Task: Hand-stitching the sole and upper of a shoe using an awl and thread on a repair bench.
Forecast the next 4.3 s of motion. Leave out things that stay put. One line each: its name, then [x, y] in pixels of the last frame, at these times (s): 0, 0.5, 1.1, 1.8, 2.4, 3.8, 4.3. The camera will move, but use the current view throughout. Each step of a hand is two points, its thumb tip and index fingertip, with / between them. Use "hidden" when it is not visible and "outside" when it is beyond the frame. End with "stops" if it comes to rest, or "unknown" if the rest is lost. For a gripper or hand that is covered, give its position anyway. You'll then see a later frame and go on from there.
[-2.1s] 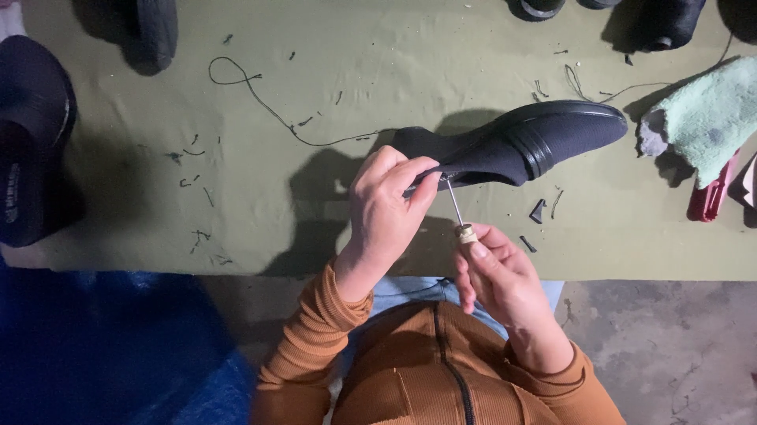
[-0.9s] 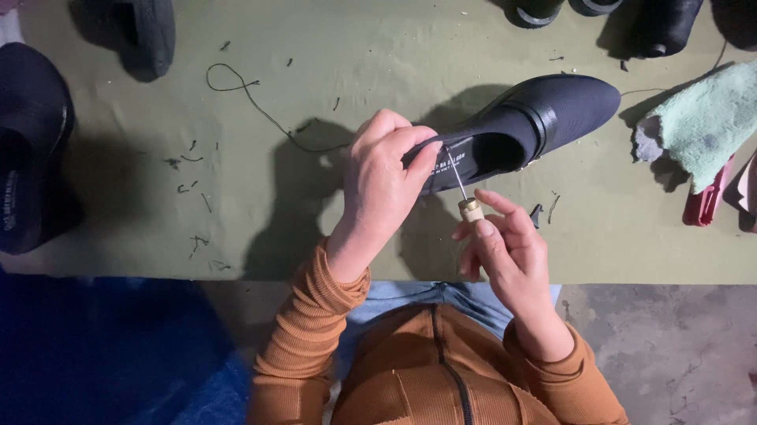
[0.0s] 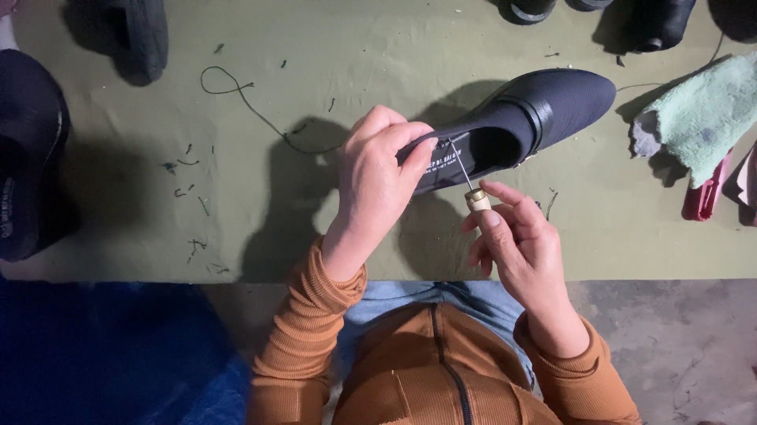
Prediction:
black slip-on shoe with strap: [494, 130] [495, 129] [490, 122] [491, 122] [494, 120] [501, 124] [498, 151]
wooden-handled awl: [477, 198] [479, 198] [476, 177] [474, 177] [480, 178] [485, 183] [478, 218]
left hand: [429, 140]/[429, 132] [432, 142]/[429, 132] [423, 123]/[431, 108] [413, 108]/[436, 95] [433, 113]/[446, 108] [443, 137]/[450, 130] [441, 186]/[449, 185]
right hand: [490, 215]/[484, 185] [492, 215]/[488, 184] [490, 194]/[486, 167] [481, 193]/[482, 161] [488, 193]/[485, 167] [493, 203]/[498, 173] [474, 235]/[481, 207]

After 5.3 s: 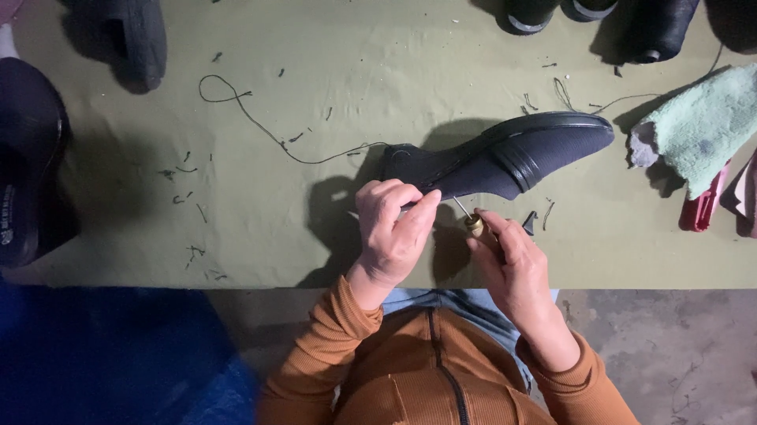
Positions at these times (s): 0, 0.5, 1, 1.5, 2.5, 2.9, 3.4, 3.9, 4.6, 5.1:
black slip-on shoe with strap: [490, 161] [492, 160] [493, 157] [490, 157] [487, 164] [488, 164] [482, 166] [483, 170] [475, 191] [478, 208]
wooden-handled awl: [473, 223] [476, 224] [474, 220] [469, 224] [465, 225] [467, 222] [462, 221] [461, 219] [447, 244] [446, 239]
left hand: [433, 194]/[439, 194] [433, 194]/[439, 194] [437, 189]/[442, 186] [435, 192]/[442, 191] [437, 200]/[443, 196] [436, 200]/[442, 195] [434, 201]/[441, 198] [433, 204]/[439, 201] [416, 211]/[427, 204] [414, 210]/[415, 202]
right hand: [470, 241]/[479, 213] [472, 241]/[481, 213] [475, 237]/[478, 210] [465, 240]/[464, 218] [464, 235]/[456, 217] [459, 234]/[469, 210] [456, 234]/[459, 214] [457, 232]/[460, 206] [446, 262]/[432, 238] [442, 258]/[438, 238]

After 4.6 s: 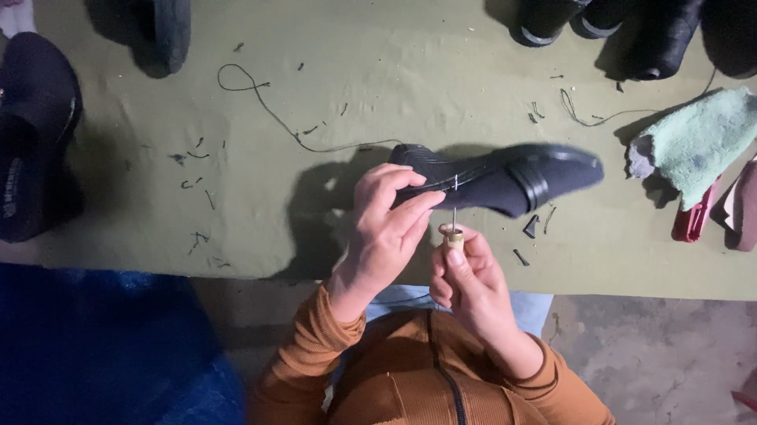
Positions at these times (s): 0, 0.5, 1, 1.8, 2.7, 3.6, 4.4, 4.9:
black slip-on shoe with strap: [487, 182] [485, 204] [487, 208] [487, 208] [487, 207] [484, 208] [488, 207] [491, 209]
long black stitching thread: [296, 136] [296, 136] [296, 136] [296, 136] [339, 100] [311, 95] [335, 102] [329, 117]
left hand: [429, 199]/[441, 192] [425, 201]/[426, 192] [425, 167]/[439, 162] [451, 159]/[467, 174] [420, 150]/[439, 162] [427, 151]/[433, 169] [427, 176]/[433, 189] [462, 197]/[464, 215]
right hand: [452, 254]/[439, 230] [446, 252]/[443, 234] [457, 262]/[455, 256] [459, 265]/[459, 267] [458, 263]/[457, 263] [458, 261]/[461, 274] [454, 261]/[448, 259] [454, 259]/[447, 260]

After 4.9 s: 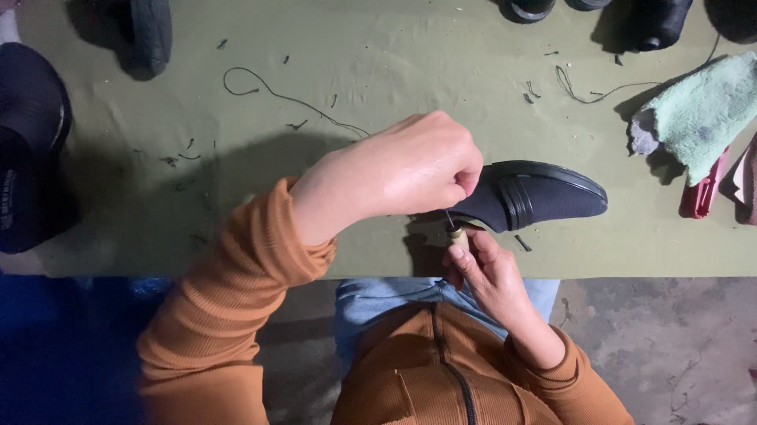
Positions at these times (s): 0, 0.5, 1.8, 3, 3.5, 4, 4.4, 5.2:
black slip-on shoe with strap: [487, 195] [488, 196] [484, 191] [486, 185] [484, 187] [478, 182] [477, 183] [486, 175]
wooden-handled awl: [458, 237] [454, 237] [451, 233] [454, 226] [452, 227] [452, 225] [451, 224] [456, 214]
left hand: [453, 183]/[457, 201] [468, 174]/[466, 190] [403, 191]/[402, 202] [428, 212]/[422, 222] [459, 136]/[454, 161] [429, 135]/[438, 150] [438, 149]/[446, 157] [396, 156]/[411, 159]
right hand: [452, 248]/[445, 249] [451, 249]/[441, 238] [450, 246]/[437, 233] [452, 239]/[439, 220] [450, 241]/[437, 227] [451, 239]/[441, 227] [451, 237]/[438, 220] [458, 228]/[444, 213]

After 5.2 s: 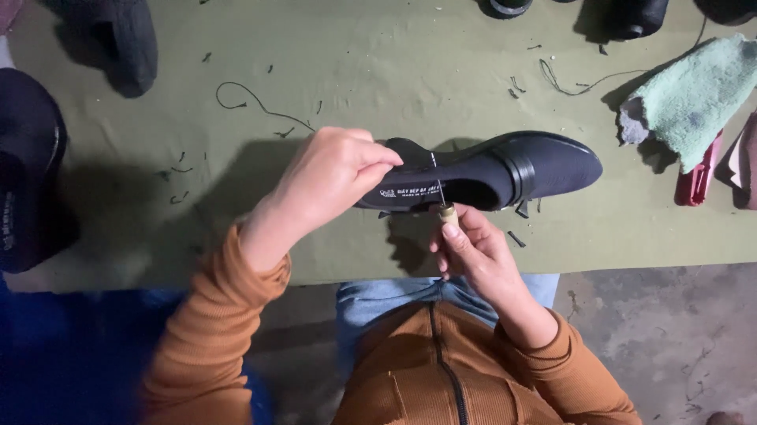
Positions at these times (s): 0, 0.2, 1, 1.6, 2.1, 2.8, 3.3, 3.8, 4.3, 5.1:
wooden-handled awl: [447, 214] [451, 208] [452, 204] [452, 204] [453, 203] [455, 216] [452, 220] [456, 218] [459, 224] [465, 214]
left hand: [382, 159]/[398, 162] [395, 162]/[405, 169] [419, 147]/[427, 147] [408, 172]/[414, 173] [429, 166]/[428, 156] [437, 165]/[420, 165] [434, 162]/[420, 161] [433, 157]/[422, 156] stops
right hand: [450, 228]/[436, 213] [452, 223]/[434, 212] [453, 214]/[434, 208] [453, 218]/[433, 209] [457, 212]/[437, 206] [470, 220]/[444, 219] [464, 225]/[431, 217] [465, 229]/[443, 209] [475, 230]/[442, 215] [467, 235]/[473, 202]

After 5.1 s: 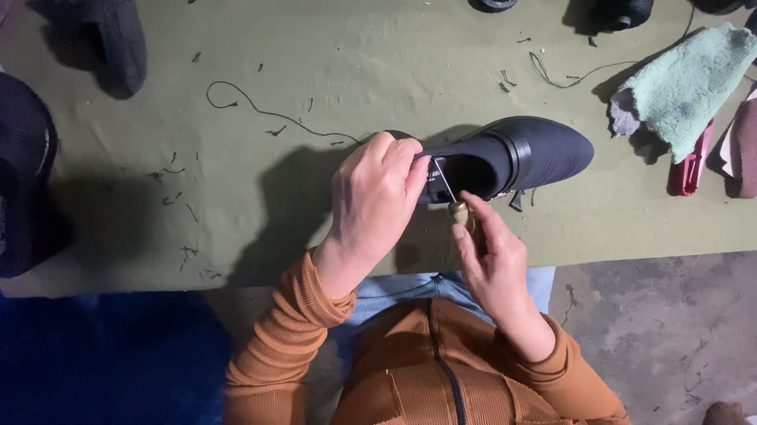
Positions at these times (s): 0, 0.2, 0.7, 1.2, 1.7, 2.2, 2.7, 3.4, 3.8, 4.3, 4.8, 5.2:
black slip-on shoe with strap: [473, 163] [473, 163] [475, 148] [468, 120] [473, 129] [471, 126] [476, 127] [481, 125] [481, 128] [481, 128] [482, 129] [487, 132]
wooden-handled awl: [458, 210] [469, 206] [509, 206] [525, 175] [560, 118] [533, 102] [538, 113] [482, 188] [470, 178] [468, 176] [468, 181] [462, 202]
left hand: [424, 154]/[415, 152] [422, 155]/[414, 153] [425, 130]/[418, 132] [408, 114]/[412, 114] [404, 133]/[417, 137] [392, 128]/[397, 127] [431, 136]/[431, 114] [428, 119]/[432, 110] [429, 125]/[436, 115] [432, 129]/[437, 120] [436, 136]/[436, 126] [440, 153]/[447, 150]
right hand: [460, 230]/[465, 198] [477, 224]/[475, 192] [508, 222]/[512, 190] [524, 190]/[523, 165] [511, 143]/[565, 102] [507, 130]/[535, 106] [513, 138]/[544, 116] [479, 210]/[487, 171] [471, 206]/[470, 168] [471, 207]/[465, 167] [473, 208]/[466, 169] [462, 220]/[463, 188]

